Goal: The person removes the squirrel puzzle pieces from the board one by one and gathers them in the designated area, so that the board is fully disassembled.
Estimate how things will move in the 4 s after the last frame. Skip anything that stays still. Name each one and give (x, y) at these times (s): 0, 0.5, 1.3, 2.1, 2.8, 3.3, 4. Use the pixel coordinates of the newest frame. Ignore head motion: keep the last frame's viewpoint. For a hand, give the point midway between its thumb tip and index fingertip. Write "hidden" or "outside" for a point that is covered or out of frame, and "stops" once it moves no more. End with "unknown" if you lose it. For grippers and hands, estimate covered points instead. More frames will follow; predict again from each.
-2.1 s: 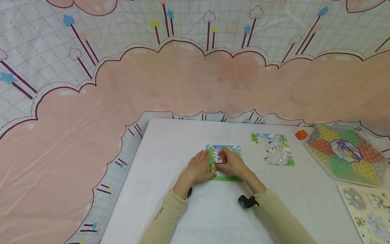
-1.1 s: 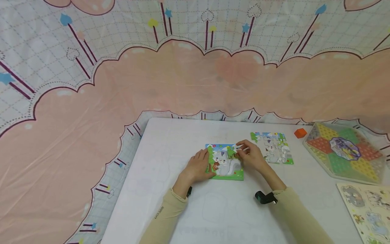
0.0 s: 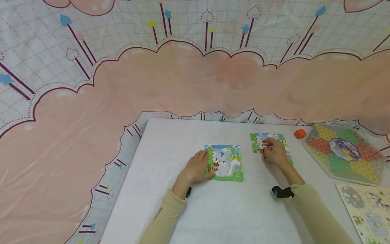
right hand: (259, 145) (257, 146) (256, 148) (253, 142) (252, 142) (253, 139) (252, 150)

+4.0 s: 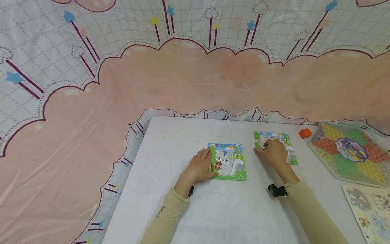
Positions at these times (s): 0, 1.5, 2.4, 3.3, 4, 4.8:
green corner puzzle piece with tree trunk: (215, 169) (216, 168) (215, 168) (235, 159) (260, 156) (261, 156)
right hand: (255, 150) (213, 168) (212, 166) (232, 155) (256, 150) (259, 152)

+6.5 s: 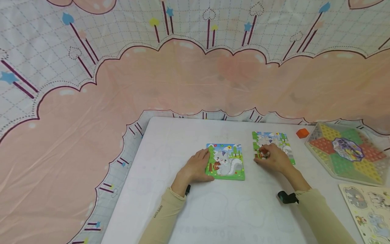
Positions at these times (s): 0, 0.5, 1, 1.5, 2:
right hand: (253, 156) (265, 148) (266, 149) (270, 148) (270, 149)

